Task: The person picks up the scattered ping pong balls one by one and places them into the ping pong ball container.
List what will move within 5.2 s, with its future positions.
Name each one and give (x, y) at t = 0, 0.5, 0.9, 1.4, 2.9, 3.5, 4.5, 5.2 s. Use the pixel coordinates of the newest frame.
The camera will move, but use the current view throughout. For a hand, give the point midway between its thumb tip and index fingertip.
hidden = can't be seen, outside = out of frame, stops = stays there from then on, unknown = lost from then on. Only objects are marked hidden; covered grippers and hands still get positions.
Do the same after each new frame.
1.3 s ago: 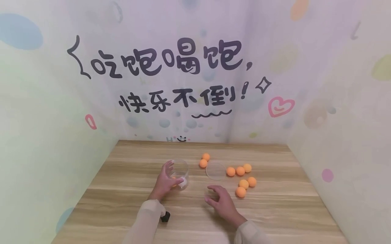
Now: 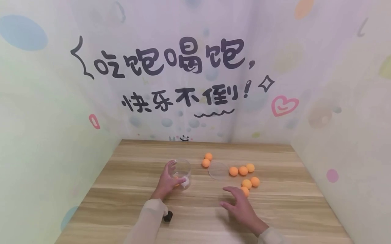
orange ping pong ball: (245, 192) (245, 192) (245, 192) (245, 192) (236, 194) (233, 193) (229, 191) (225, 188)
right hand: (222, 195) (231, 195) (234, 195) (236, 193) (230, 195) (227, 195) (223, 192) (221, 190)

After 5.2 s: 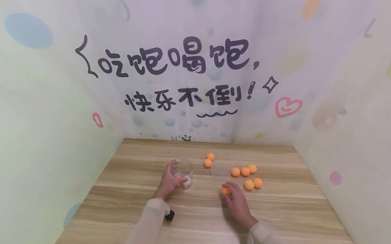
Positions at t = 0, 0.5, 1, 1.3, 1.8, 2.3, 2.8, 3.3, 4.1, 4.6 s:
orange ping pong ball: (227, 190) (222, 188) (218, 185) (214, 184) (211, 181) (205, 178) (200, 176) (196, 173) (190, 170) (189, 168)
right hand: (223, 191) (220, 187) (215, 184) (212, 182) (209, 179) (202, 177) (198, 174) (194, 172) (189, 168) (188, 166)

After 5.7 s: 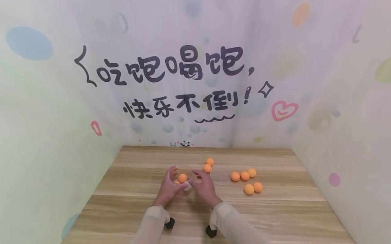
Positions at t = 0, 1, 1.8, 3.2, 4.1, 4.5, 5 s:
right hand: (190, 175) (195, 179) (200, 179) (201, 176) (199, 177) stops

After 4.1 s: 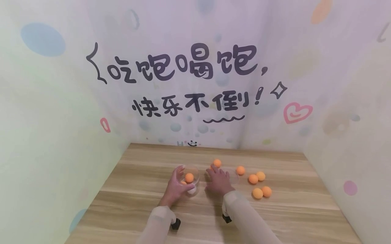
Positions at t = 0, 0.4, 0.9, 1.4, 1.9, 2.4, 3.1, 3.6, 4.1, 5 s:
orange ping pong ball: (213, 169) (213, 170) hidden hidden hidden (208, 185) (209, 183) (207, 179) (206, 176) (197, 174)
right hand: (206, 178) (206, 178) (205, 179) (204, 182) (204, 184) (205, 185) (205, 182) (204, 179) (202, 175) (194, 171)

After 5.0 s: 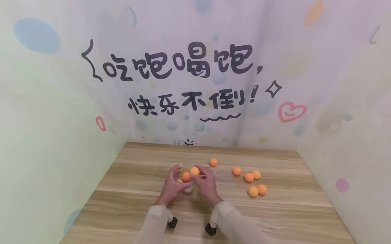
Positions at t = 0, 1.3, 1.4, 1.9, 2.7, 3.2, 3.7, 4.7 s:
right hand: (192, 169) (190, 170) (190, 170) (190, 170) (192, 171) (195, 171) (202, 170) (209, 165)

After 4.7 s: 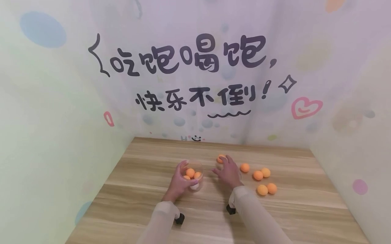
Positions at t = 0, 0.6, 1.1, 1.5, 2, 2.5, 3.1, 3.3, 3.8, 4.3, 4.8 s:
orange ping pong ball: (221, 159) (220, 159) (219, 158) (217, 161) (215, 163) hidden hidden hidden hidden (212, 173) (213, 172)
right hand: (216, 163) (215, 161) (212, 163) (211, 163) (210, 166) (208, 170) stops

